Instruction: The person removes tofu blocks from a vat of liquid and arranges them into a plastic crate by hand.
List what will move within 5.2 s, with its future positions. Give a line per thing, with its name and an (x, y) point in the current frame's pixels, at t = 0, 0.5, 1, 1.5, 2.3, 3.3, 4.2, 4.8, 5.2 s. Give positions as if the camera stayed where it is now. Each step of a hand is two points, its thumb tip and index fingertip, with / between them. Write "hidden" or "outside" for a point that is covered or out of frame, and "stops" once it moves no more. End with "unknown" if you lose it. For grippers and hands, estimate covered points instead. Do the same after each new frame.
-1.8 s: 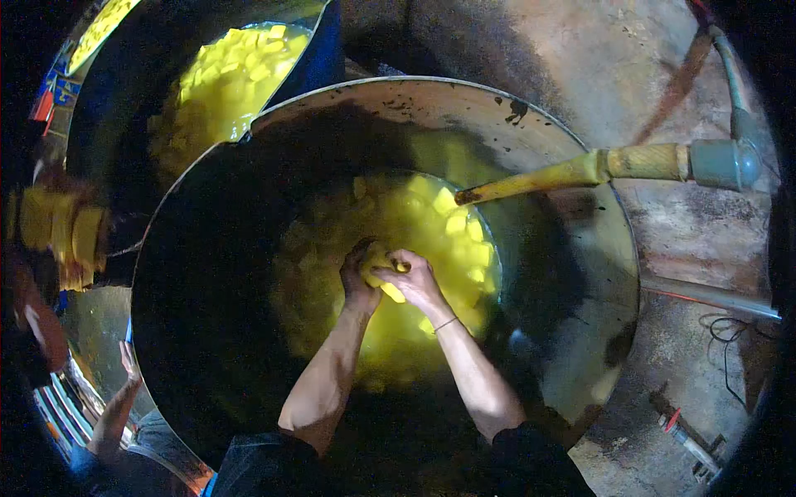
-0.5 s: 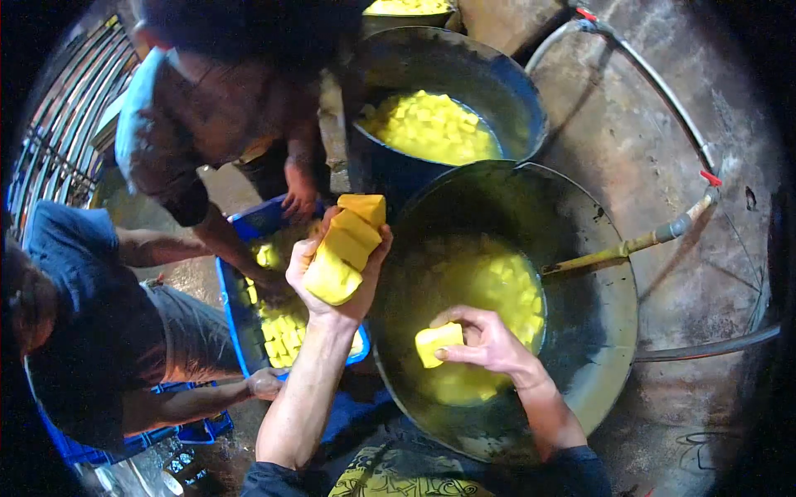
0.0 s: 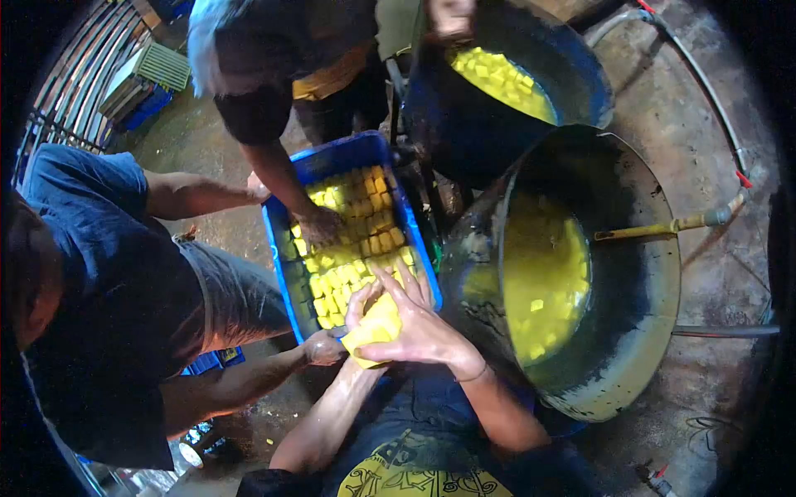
stack of yellow tofu blocks: (374, 326) (342, 249) (342, 254) hidden hidden hidden hidden hidden hidden
yellow tofu block: (363, 348) (340, 243) hidden hidden hidden hidden hidden hidden hidden
stack of yellow tofu blocks: hidden hidden hidden hidden (558, 284) (547, 242) (616, 158) (398, 299) (376, 288)
left hand: (363, 286)/(388, 277) (328, 270)/(318, 263) (338, 278)/(321, 264) (632, 191)/(638, 172) (516, 289)/(518, 285) (529, 235)/(535, 235) (602, 132)/(611, 126) (378, 266)/(406, 248) (361, 268)/(375, 280)
right hand: (370, 349)/(383, 273) (340, 237)/(334, 237) (327, 255)/(342, 244) (612, 257)/(615, 247) (559, 289)/(557, 280) (555, 239)/(558, 239) (497, 325)/(494, 316) (392, 325)/(408, 252) (372, 290)/(393, 276)

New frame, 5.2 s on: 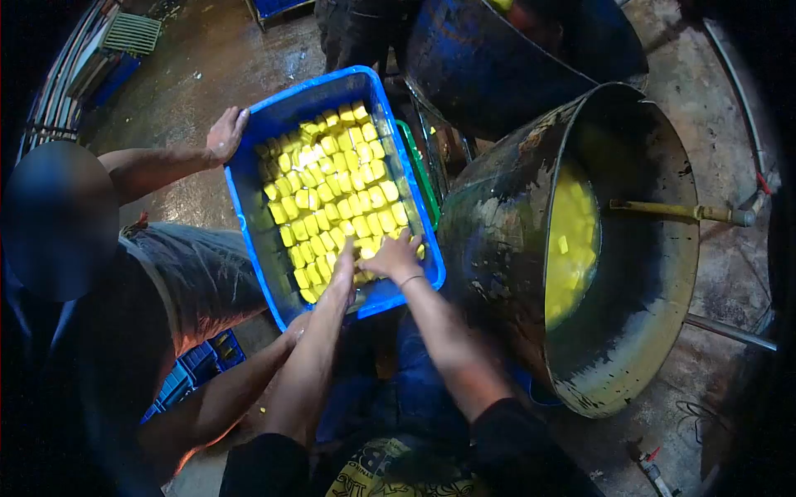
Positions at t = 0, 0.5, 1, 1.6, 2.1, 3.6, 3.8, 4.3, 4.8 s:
stack of yellow tofu blocks: hidden hidden hidden hidden (576, 224) (518, 170) (448, 251) (311, 268) hidden
yellow tofu block: hidden hidden hidden hidden hidden (613, 316) (466, 353) (305, 269) (371, 283)
left hand: (348, 236)/(364, 247) (422, 156)/(406, 135) (495, 283)/(503, 279) (571, 254)/(569, 247) (569, 219)/(567, 216) (474, 147)/(506, 112) (412, 245)/(439, 210) (265, 227)/(303, 227) (337, 197)/(331, 203)
right hand: (362, 262)/(386, 243) (546, 388)/(559, 318) (526, 287)/(527, 280) (580, 237)/(582, 237) (588, 231)/(587, 225) (618, 331)/(617, 282) (471, 371)/(486, 317) (306, 261)/(304, 263) (359, 294)/(364, 266)

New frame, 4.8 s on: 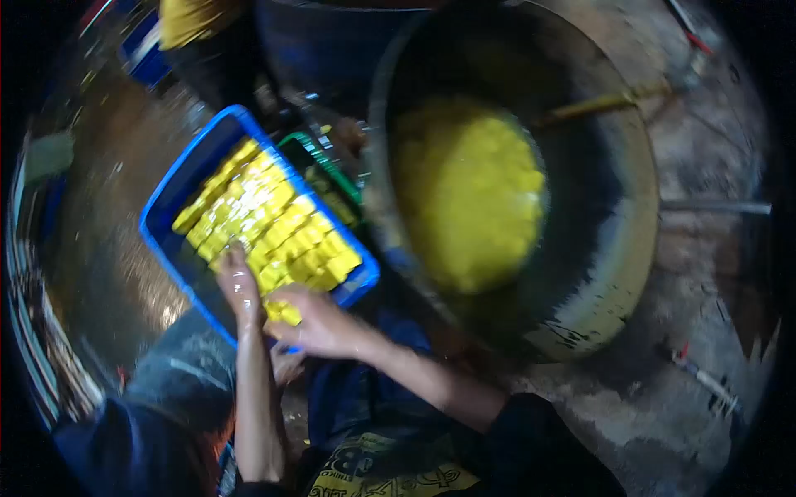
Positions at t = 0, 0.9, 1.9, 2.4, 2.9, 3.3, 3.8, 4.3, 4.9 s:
stack of yellow tofu blocks: hidden hidden (491, 148) (500, 147) outside (209, 177) (222, 249) (285, 333) (304, 269)
pair of yellow tofu blocks: hidden hidden hidden hidden hidden hidden (489, 213) (290, 345) hidden
left hand: (239, 244)/(241, 249) (430, 213)/(424, 206) (474, 139)/(482, 141) (484, 122)/(499, 124) outside (153, 202)/(157, 136) (188, 254)/(183, 204) (267, 289)/(282, 262) (285, 261)/(302, 266)
right hand: (275, 327)/(274, 299) (491, 224)/(494, 219) (505, 150)/(498, 147) (521, 125)/(507, 132) (433, 240)/(432, 224) (450, 252)/(449, 239) (496, 230)/(480, 198) (276, 364)/(241, 299) (289, 276)/(306, 246)

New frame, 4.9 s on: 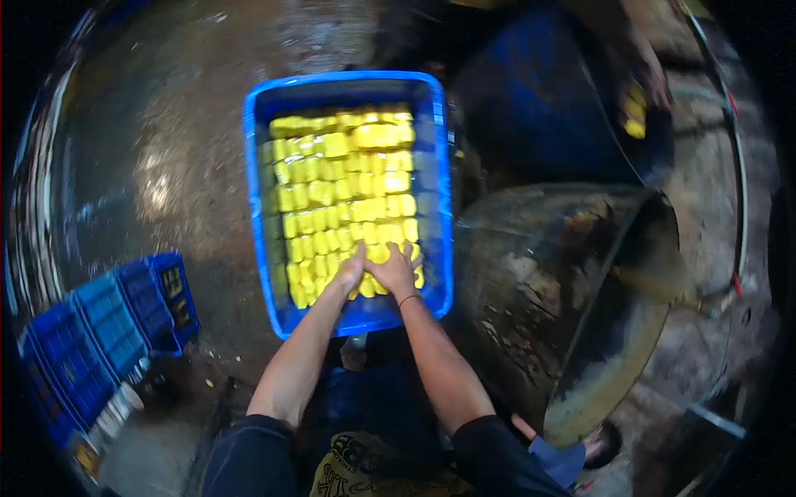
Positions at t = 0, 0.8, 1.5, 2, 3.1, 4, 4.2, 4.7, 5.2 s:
stack of yellow tofu blocks: hidden hidden hidden (545, 246) (699, 237) (354, 298) (314, 255) hidden hidden
left hand: (362, 242)/(363, 252) (518, 284)/(520, 274) (534, 255)/(530, 251) (544, 252)/(547, 246) (698, 217)/(704, 213) (306, 256)/(351, 248) (288, 228)/(308, 232) (440, 205)/(423, 188) (510, 281)/(517, 275)
right hand: (365, 261)/(394, 244) (512, 313)/(506, 311) (562, 253)/(562, 252) (576, 254)/(571, 248) (530, 232)/(531, 226) (344, 310)/(343, 277) (313, 263)/(331, 247) (515, 366)/(511, 326) (514, 311)/(518, 302)

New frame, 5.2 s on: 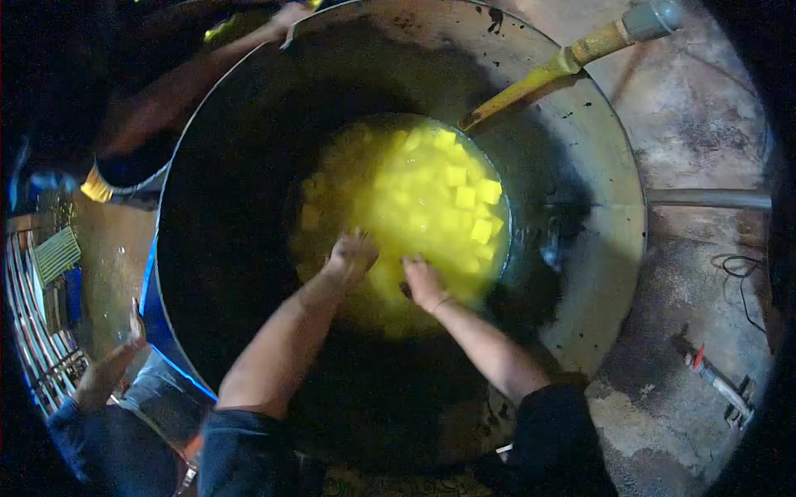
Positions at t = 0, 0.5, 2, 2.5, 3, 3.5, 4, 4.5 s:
stack of yellow tofu blocks: hidden hidden (374, 193) (147, 143) (145, 382) (219, 400) (250, 342) hidden
yellow tofu block: hidden hidden hidden hidden (268, 411) (227, 411) hidden hidden
left hand: (369, 257)/(374, 241) (347, 265)/(341, 260) (352, 187)/(363, 175) (104, 156)/(114, 108) (132, 388)/(123, 360) (196, 378)/(208, 352) (281, 357)/(266, 340) (181, 350)/(167, 333)
right hand: (408, 272)/(408, 258) (370, 273)/(372, 266) (389, 182)/(388, 184) (385, 296)/(385, 282) (275, 425)/(257, 395) (215, 419)/(196, 385) (243, 346)/(245, 315) (260, 439)/(256, 389)

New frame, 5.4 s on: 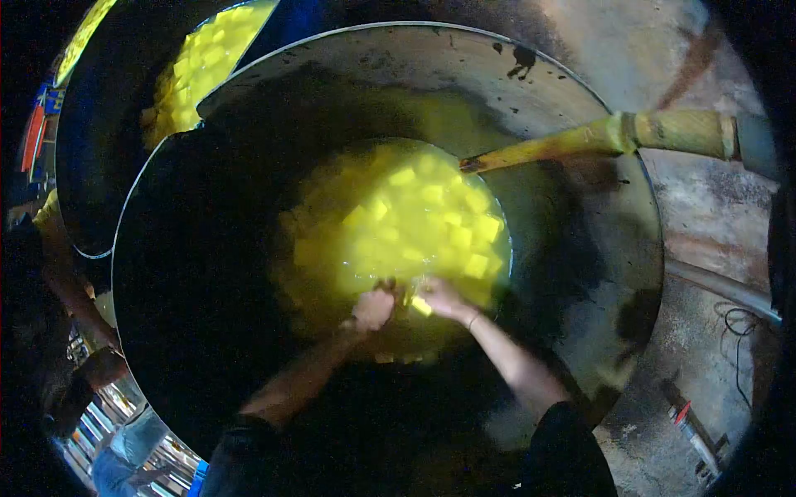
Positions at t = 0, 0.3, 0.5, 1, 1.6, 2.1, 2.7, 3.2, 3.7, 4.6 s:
stack of yellow tofu blocks: hidden hidden (377, 223) (376, 266) (186, 285) (143, 449) (201, 416) (222, 400) hidden hidden
yellow tofu block: hidden hidden hidden hidden hidden outside (201, 417) hidden hidden hidden
left hand: (388, 301)/(389, 293) (356, 225)/(357, 214) (357, 229)/(364, 214) (356, 242)/(369, 234) (136, 277)/(146, 225) (131, 450)/(116, 425) (194, 413)/(202, 392) (240, 414)/(228, 403) (352, 421)/(354, 402) (345, 300)/(340, 289)
right hand: (414, 290)/(414, 283) (377, 207)/(388, 198) (375, 212)/(387, 202) (369, 263)/(380, 247) (366, 322)/(367, 301) outside/(219, 486) (190, 433)/(195, 417) (208, 411)/(212, 386) (362, 421)/(371, 391) (386, 250)/(394, 241)

